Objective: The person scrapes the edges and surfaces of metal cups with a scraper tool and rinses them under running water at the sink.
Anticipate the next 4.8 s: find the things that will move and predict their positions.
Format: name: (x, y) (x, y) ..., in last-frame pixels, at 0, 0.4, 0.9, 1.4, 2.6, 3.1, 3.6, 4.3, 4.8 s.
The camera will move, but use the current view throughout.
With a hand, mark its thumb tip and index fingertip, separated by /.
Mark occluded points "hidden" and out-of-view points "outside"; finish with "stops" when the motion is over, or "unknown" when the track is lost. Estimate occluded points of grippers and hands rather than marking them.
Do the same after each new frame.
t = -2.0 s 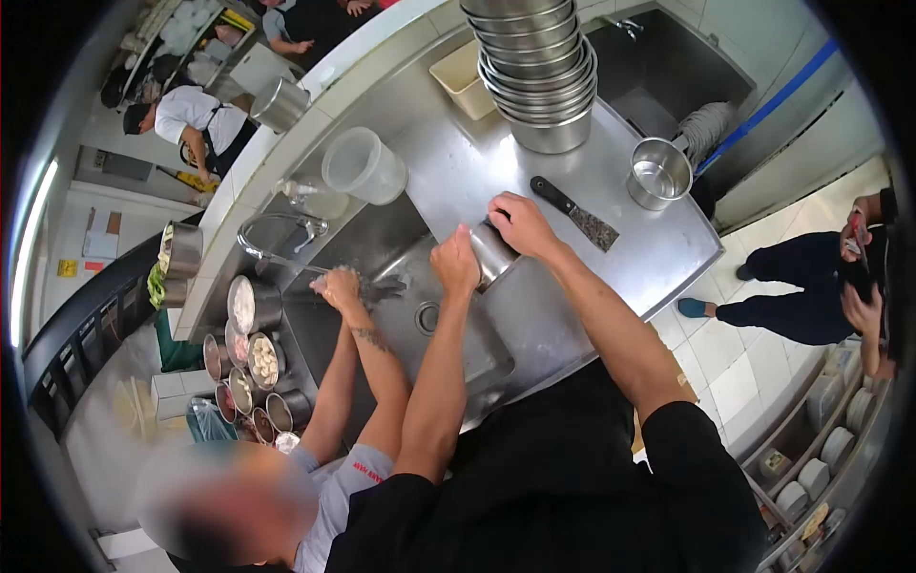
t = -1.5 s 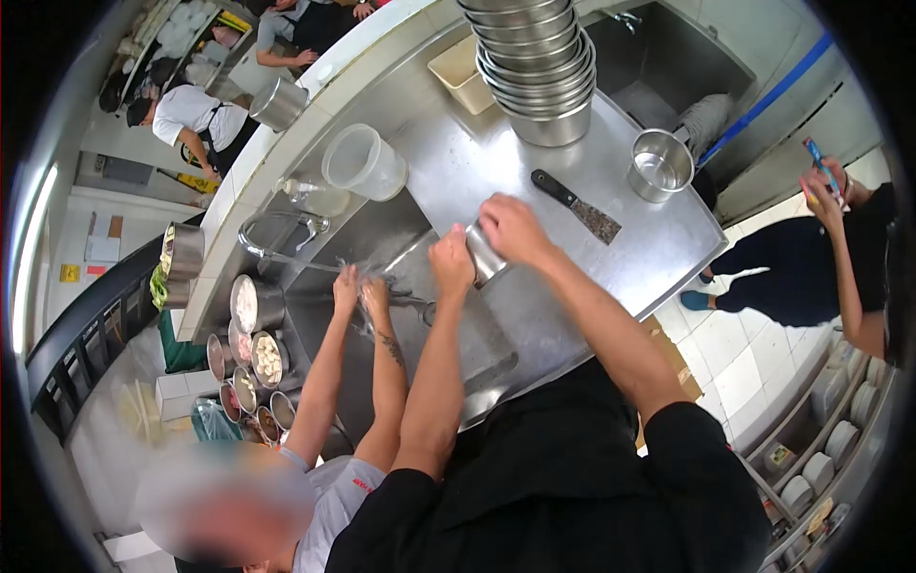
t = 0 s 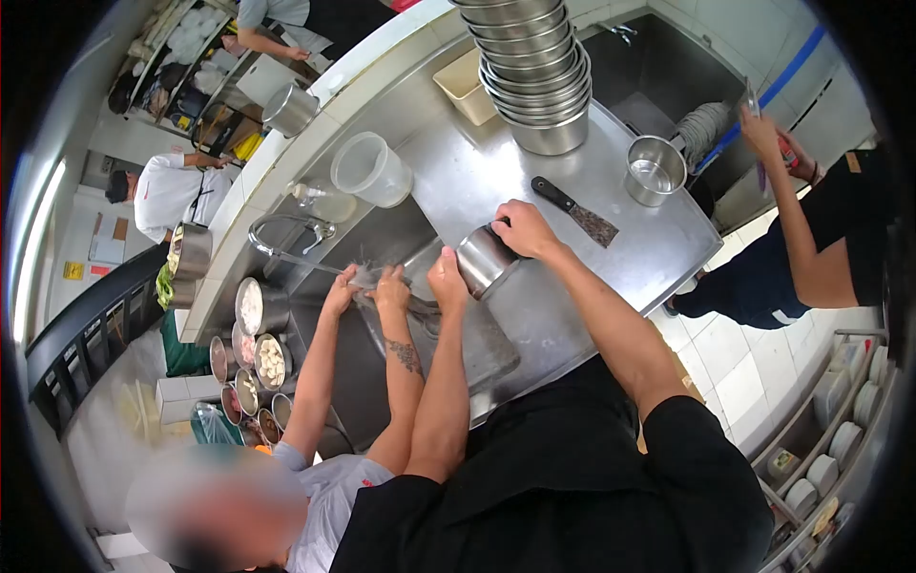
stainless steel cup: (485, 259) (489, 254) (488, 256) (492, 255) (500, 247) (499, 248) (490, 254) (497, 246) (499, 247)
dark abrasive scouring sheet: (501, 223) (504, 219) hidden hidden (508, 214) (505, 216) (508, 226) (530, 236) (513, 230)
left hand: (447, 247)/(457, 266) (457, 228)/(462, 248) (464, 223)/(467, 237) (470, 222)/(469, 237) (473, 220)/(478, 237) (473, 220)/(475, 238) (455, 235)/(462, 254) (457, 222)/(469, 229) (477, 215)/(481, 234)
right hand: (496, 224)/(501, 222) (492, 231)/(493, 223) (481, 228)/(481, 227) (486, 221)/(487, 219) (504, 216)/(506, 214) (502, 214)/(503, 215) (503, 222)/(503, 222) (518, 217)/(523, 216) (512, 214)/(510, 216)

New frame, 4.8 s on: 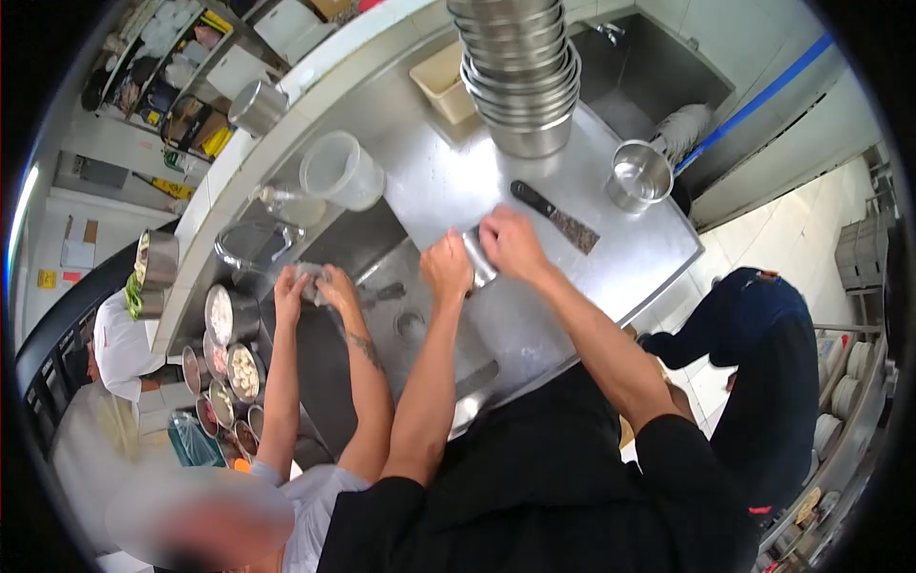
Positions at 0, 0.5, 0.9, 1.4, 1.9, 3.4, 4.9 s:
stainless steel cup: (478, 256) (477, 264) (472, 266) (460, 266) (454, 256) (481, 257) (470, 253)
dark abrasive scouring sheet: (492, 238) (473, 232) (507, 229) (340, 169) hidden hidden (481, 219)
left hand: (455, 224)/(458, 242) (456, 239)/(454, 254) (432, 249)/(439, 269) (427, 253)/(435, 274) (431, 244)/(438, 265) (456, 233)/(458, 248) (437, 231)/(442, 244)
right hand: (491, 222)/(490, 224) (470, 239)/(474, 240) (491, 197)/(488, 203) (322, 171)/(320, 166) (350, 178)/(349, 179) (483, 225)/(489, 227) (470, 220)/(472, 218)

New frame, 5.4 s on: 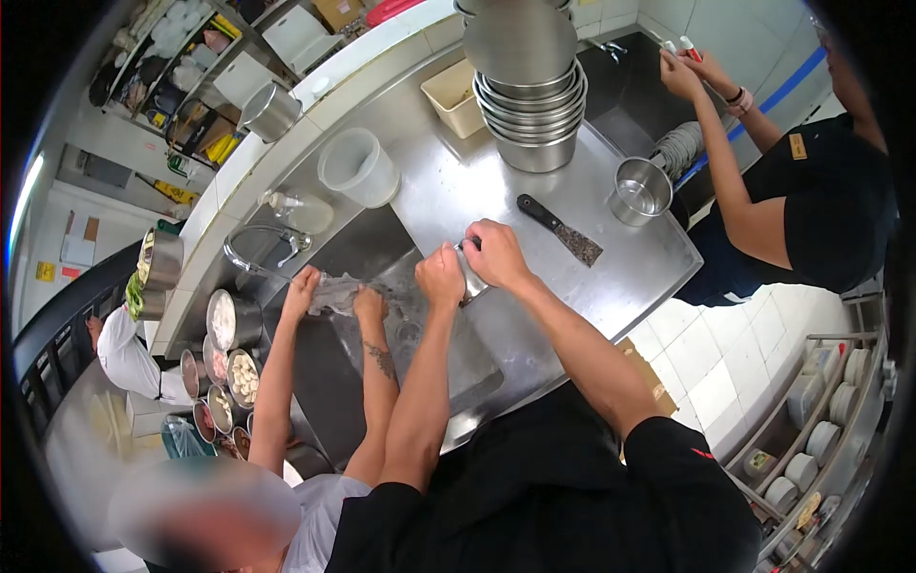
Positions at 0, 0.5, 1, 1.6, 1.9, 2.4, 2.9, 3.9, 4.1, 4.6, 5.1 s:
dark abrasive scouring sheet: (474, 242) (492, 267) (484, 228) (484, 227) (483, 227) (503, 264) (469, 244) (471, 249) (477, 247) (491, 244) (484, 240)
left hand: (447, 243)/(451, 256) (423, 257)/(429, 277) (452, 237)/(452, 252) (438, 238)/(444, 259) (438, 240)/(447, 258) (425, 264)/(437, 283) (447, 243)/(456, 261) (451, 240)/(457, 260) (444, 239)/(454, 256) (439, 252)/(447, 267) (441, 251)/(447, 267)

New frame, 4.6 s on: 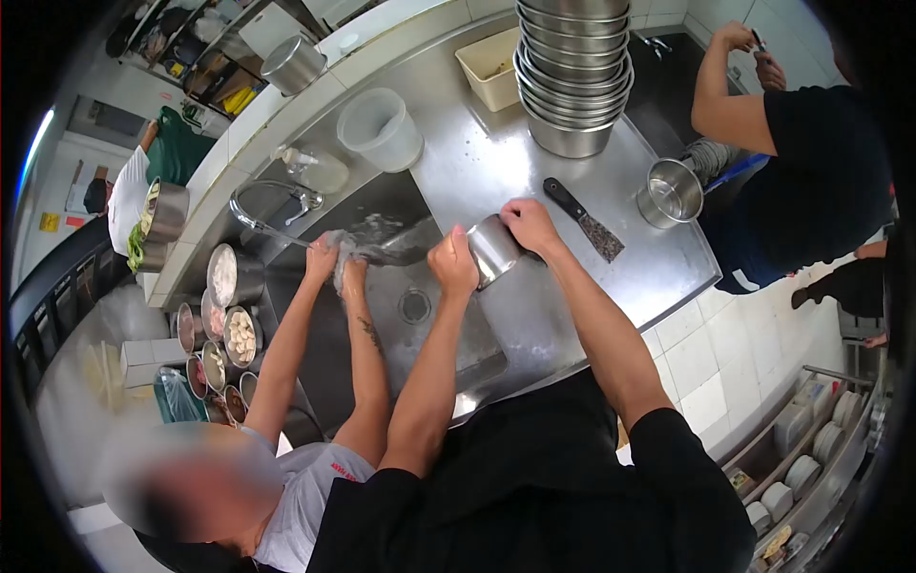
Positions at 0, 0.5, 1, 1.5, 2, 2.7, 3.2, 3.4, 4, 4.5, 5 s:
dark abrasive scouring sheet: (512, 225) (506, 220) (524, 218) (518, 214) (526, 250) (533, 238) (508, 217) (499, 231) (507, 219) (516, 217) (525, 215)
left hand: (458, 227)/(464, 244) (460, 227)/(464, 244) (468, 219)/(467, 242) (474, 215)/(473, 240) (460, 226)/(458, 252) (457, 228)/(459, 253) (481, 218)/(480, 240) (475, 216)/(476, 237) (479, 218)/(476, 235) (468, 227)/(474, 245) (473, 224)/(478, 243)
right hand: (505, 215)/(504, 217) (501, 216)/(501, 217) (517, 213)/(518, 210) (512, 209)/(510, 208) (504, 218)/(501, 218) (520, 212)/(521, 211) (507, 216)/(506, 217) (495, 227)/(498, 228) (503, 215)/(505, 214) (492, 230)/(497, 232) (514, 208)/(516, 210)

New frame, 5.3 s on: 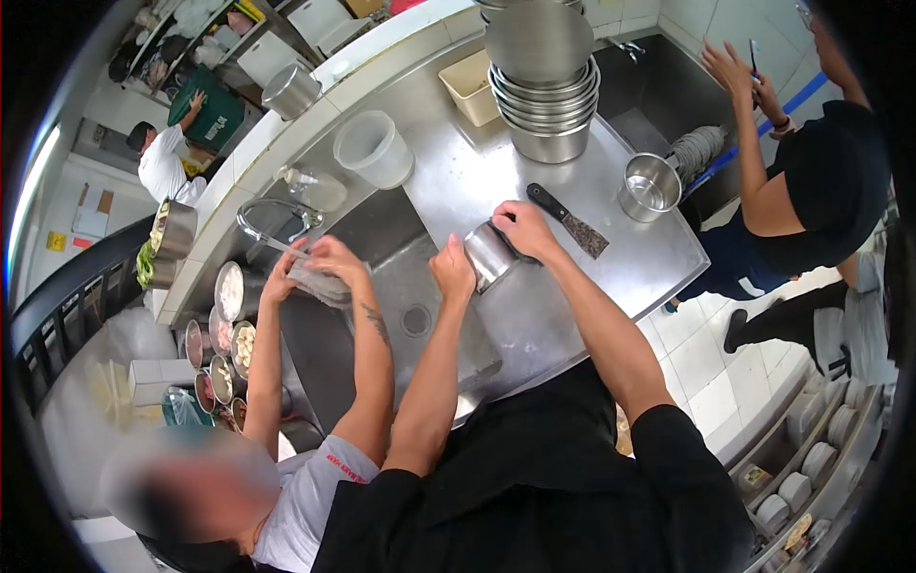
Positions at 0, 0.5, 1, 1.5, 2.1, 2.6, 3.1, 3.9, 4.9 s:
stainless steel cup: (490, 255) (488, 260) (499, 243) (492, 258) (496, 264) (505, 277) (507, 298) (503, 296) (507, 290)
dark abrasive scouring sheet: (510, 239) (495, 232) (539, 232) (497, 225) (526, 245) (497, 245) (507, 253) hidden (544, 271)
left hand: (452, 235)/(460, 254) (459, 235)/(466, 255) (438, 221)/(458, 212) (476, 225)/(477, 245) (447, 226)/(465, 238) (468, 216)/(478, 245) (490, 232)/(491, 259) (482, 243)/(484, 270) (466, 258)/(489, 268)
right hand: (494, 220)/(496, 221) (494, 226)/(494, 222) (515, 210)/(515, 207) (491, 224)/(493, 223) (502, 222)/(502, 219) (490, 238)/(491, 233) (504, 261)/(507, 256) (493, 265)/(496, 259) (533, 262)/(538, 255)

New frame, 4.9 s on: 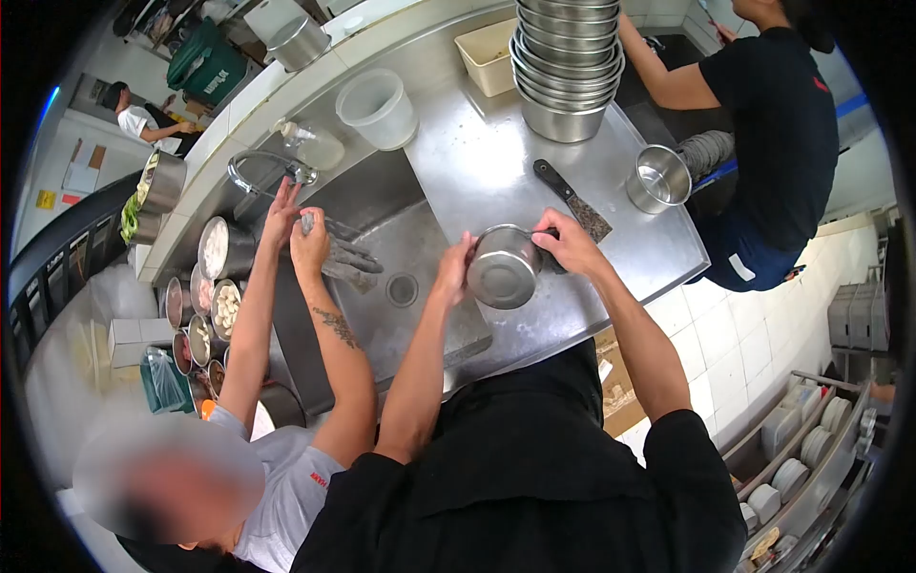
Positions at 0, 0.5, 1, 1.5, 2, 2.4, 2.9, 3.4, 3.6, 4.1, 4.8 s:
stainless steel cup: (504, 265) (500, 272) (494, 269) (503, 265) (494, 274) (480, 266) (487, 262) (507, 267) (492, 266) (499, 274) (496, 281)
dark abrasive scouring sheet: (545, 249) (519, 231) (535, 250) (531, 232) (519, 236) (528, 254) (528, 240) (510, 224) (515, 226) (541, 256) (497, 235)
left hand: (465, 228)/(487, 241) (482, 221)/(489, 246) (456, 224)/(472, 235) (482, 222)/(484, 243) (482, 222)/(483, 243) (461, 218)/(466, 235) (485, 210)/(481, 229) (474, 224)/(484, 245) (464, 218)/(474, 241) (456, 227)/(484, 231) (485, 232)/(495, 239)
right hand: (535, 238)/(541, 232) (511, 236)/(516, 231) (517, 239)/(521, 237) (521, 234)/(527, 229) (506, 238)/(514, 234) (519, 253)/(523, 241) (512, 231)/(511, 227) (506, 228)/(506, 221) (508, 232)/(510, 225) (526, 239)/(530, 238) (486, 240)/(493, 233)

